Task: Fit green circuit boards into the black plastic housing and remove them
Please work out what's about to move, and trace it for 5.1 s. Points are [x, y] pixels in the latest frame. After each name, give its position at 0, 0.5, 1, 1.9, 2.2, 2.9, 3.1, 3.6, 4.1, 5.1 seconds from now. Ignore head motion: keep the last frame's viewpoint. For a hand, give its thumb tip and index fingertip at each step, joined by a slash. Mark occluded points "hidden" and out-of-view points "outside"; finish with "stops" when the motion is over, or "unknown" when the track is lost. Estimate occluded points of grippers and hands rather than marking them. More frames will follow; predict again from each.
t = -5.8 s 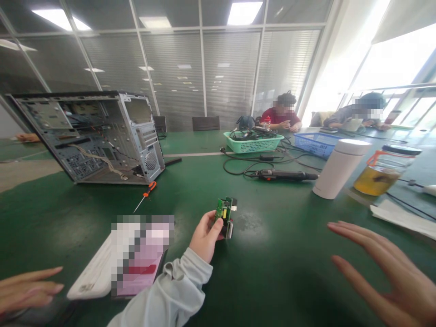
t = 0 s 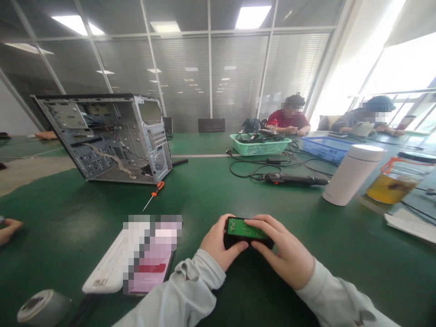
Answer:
green circuit board: [246, 229] [244, 222] hidden hidden hidden [250, 232] [251, 231] [254, 236] [254, 236] [249, 244]
black plastic housing: [248, 238] [246, 231] [252, 230] [249, 229] [249, 228] [253, 234] [254, 233] [256, 237] [257, 244] [260, 251]
left hand: [244, 244]/[236, 220] [242, 238]/[231, 214] [244, 239]/[237, 220] [224, 217]/[226, 242] [235, 226]/[235, 220] [241, 244]/[241, 222] [241, 236]/[238, 222] [245, 239]/[239, 232] [240, 231]/[238, 231] [250, 247]/[246, 251]
right hand: [257, 239]/[245, 225] [255, 233]/[254, 214] [258, 222]/[258, 226] [265, 219]/[258, 239] [256, 219]/[252, 225] [257, 241]/[256, 225] [257, 237]/[256, 222] [251, 246]/[255, 227] [253, 242]/[254, 233] [255, 242]/[256, 247]

